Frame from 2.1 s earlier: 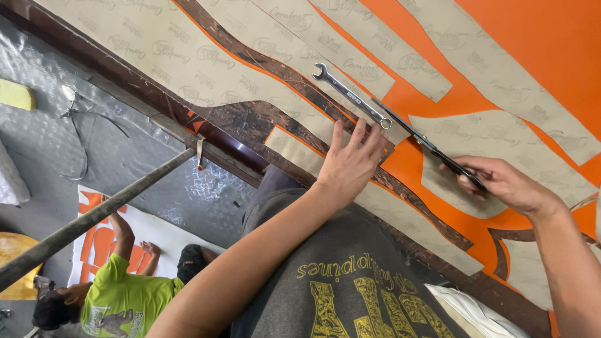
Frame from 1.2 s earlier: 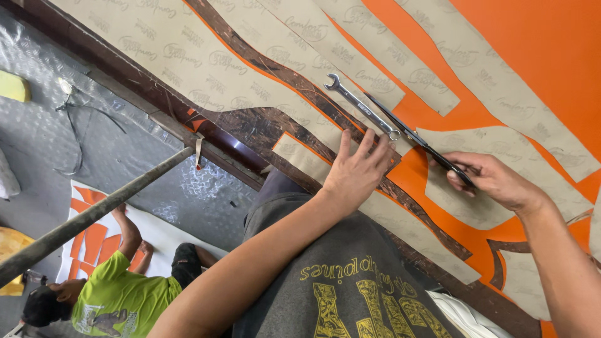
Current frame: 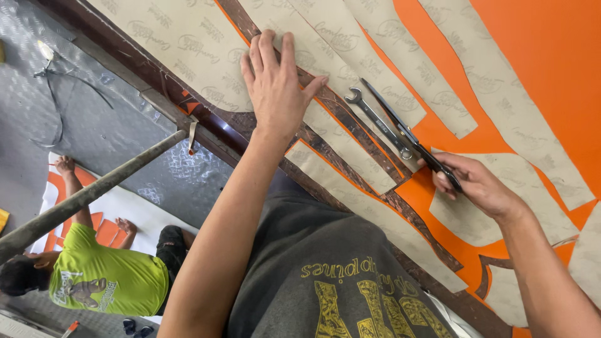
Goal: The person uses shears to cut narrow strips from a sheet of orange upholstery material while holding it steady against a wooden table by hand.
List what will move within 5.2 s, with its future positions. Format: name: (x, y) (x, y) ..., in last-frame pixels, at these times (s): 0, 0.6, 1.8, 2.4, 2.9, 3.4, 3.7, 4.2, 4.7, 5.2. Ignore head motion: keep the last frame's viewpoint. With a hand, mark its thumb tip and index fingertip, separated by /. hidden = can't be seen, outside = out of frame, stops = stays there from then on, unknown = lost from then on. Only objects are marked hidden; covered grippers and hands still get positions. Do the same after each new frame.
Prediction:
black-handled shears: (413, 141) (408, 139) (392, 112) (383, 102) (378, 105) (377, 107) (377, 107) (361, 86) (346, 68) (339, 52)
left hand: (325, 80)/(287, 35) (329, 87)/(291, 40) (336, 92)/(300, 47) (326, 81)/(296, 41) (295, 68)/(280, 30) (309, 84)/(258, 7) (311, 86)/(259, 10) (311, 84)/(257, 5) (310, 81)/(255, 1) (284, 20)/outside
right hand: (438, 177)/(422, 168) (430, 175)/(415, 166) (416, 149)/(404, 140) (407, 140)/(395, 131) (403, 139)/(391, 131) (404, 147)/(390, 137) (400, 143)/(388, 135) (386, 125)/(373, 118) (372, 108)/(360, 103) (363, 84)/(354, 83)

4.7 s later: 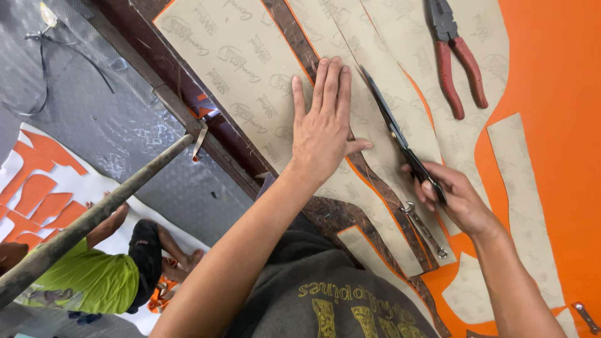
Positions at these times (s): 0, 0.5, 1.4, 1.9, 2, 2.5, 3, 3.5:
black-handled shears: (402, 141) (399, 126) (399, 135) (390, 123) (391, 128) (388, 116) (382, 99) (377, 87)
left hand: (369, 148)/(343, 67) (358, 84)/(344, 39) (344, 86)/(314, 18) (343, 86)/(309, 13) (343, 90)/(309, 17) (346, 94)/(313, 22) (347, 92)/(316, 21) (350, 95)/(318, 28)
right hand: (422, 187)/(406, 175) (418, 163)/(404, 156) (419, 176)/(404, 167) (409, 166)/(394, 158) (406, 167)/(394, 157) (405, 156)/(393, 148) (400, 141)/(389, 133) (393, 130)/(383, 122)

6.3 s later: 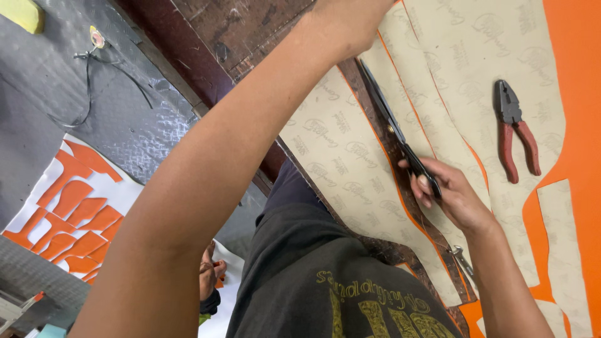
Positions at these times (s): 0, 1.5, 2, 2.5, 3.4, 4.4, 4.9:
black-handled shears: (399, 135) (386, 122) (458, 171) hidden hidden (523, 237) (523, 237)
silver combination wrench: (465, 266) (465, 266) (465, 266) (465, 266) (465, 266) (465, 266) (456, 255)
long beige and orange strip: (414, 146) (414, 146) (414, 146) (414, 146) (414, 146) (411, 164) (410, 153)
left hand: (366, 25)/(386, 8) (366, 34)/(384, 14) (353, 27)/(360, 10) (389, 148)/(406, 135) (394, 205)/(399, 194) outside outside
right hand: (419, 178)/(402, 169) (400, 163)/(389, 154) (468, 217)/(453, 202) (479, 193)/(466, 168) (412, 139)/(448, 97) (418, 232)/(437, 227) (423, 232)/(441, 229)

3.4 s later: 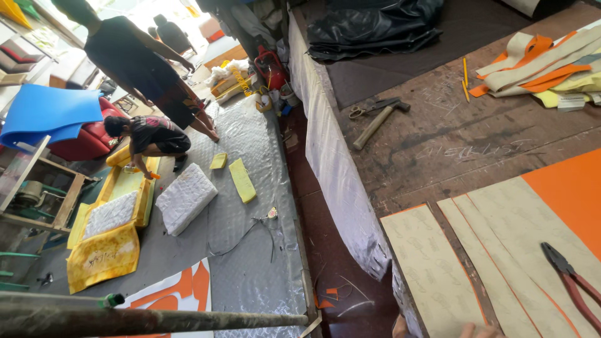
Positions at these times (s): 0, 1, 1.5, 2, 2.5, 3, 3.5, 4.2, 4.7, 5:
silver combination wrench: outside outside outside outside outside outside (531, 305) (522, 310) stops
red-handled pliers: (571, 277) (571, 277) (571, 277) (571, 277) (571, 277) (571, 277) (571, 277) (571, 277) (545, 255) (547, 264)
long beige and orange strip: (488, 277) (486, 314) (483, 306) (479, 307) (490, 315) (491, 318) (486, 316) stops
left hand: outside (418, 191)/(417, 173) (417, 189)/(424, 174) (418, 188)/(430, 172) (488, 268)/(503, 263) (485, 266)/(504, 263) (474, 249)/(486, 239) (443, 190)/(447, 177) (444, 189)/(448, 177) (447, 191)/(452, 180)
right hand: (467, 260)/(485, 242) outside outside outside outside outside (552, 336)/(556, 326) (585, 311)/(592, 310) (569, 273)/(574, 268) outside

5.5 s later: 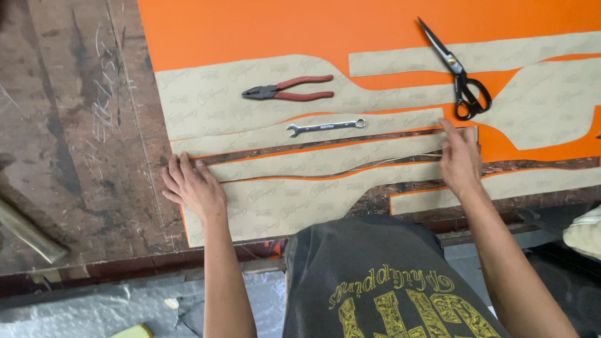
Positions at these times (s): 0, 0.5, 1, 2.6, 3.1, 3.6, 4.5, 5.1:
long beige and orange strip: (333, 161) (350, 155) (338, 151) (386, 153) stops
left hand: (199, 162)/(184, 153) (219, 157)/(199, 144) (400, 133)/(418, 112) (387, 173)/(390, 157) (347, 157)/(342, 141) (280, 161)/(269, 143) (266, 165)/(255, 149) (263, 142)/(257, 141)
right hand: (447, 148)/(442, 124) (463, 136)/(467, 113) (467, 102)/(477, 78) unknown

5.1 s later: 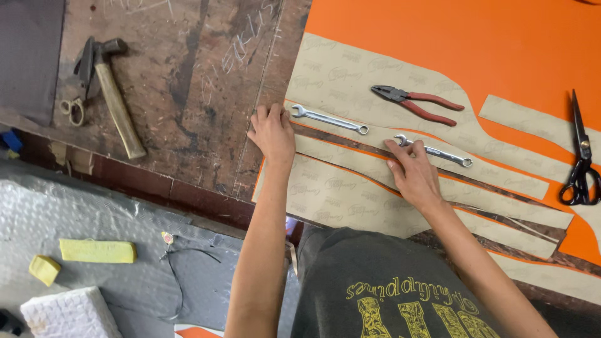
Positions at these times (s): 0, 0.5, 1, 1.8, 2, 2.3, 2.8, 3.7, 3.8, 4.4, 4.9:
narrow beige pattern strip: (416, 145) (416, 145) (424, 141) (441, 154) (440, 158) (439, 155) stops
left hand: (286, 113)/(282, 110) (289, 119)/(285, 110) (291, 118)/(284, 115) (297, 119)/(289, 116) (297, 122)/(291, 118) (296, 122)/(289, 118) (295, 122)/(289, 119) (293, 125)/(289, 121) (293, 124)/(289, 121) (295, 120)/(289, 119) (291, 116)/(291, 116)
right hand: (390, 162)/(388, 143) (487, 157)/(491, 150) (529, 169)/(538, 161) (405, 167)/(403, 153) (390, 164)/(386, 146) stops

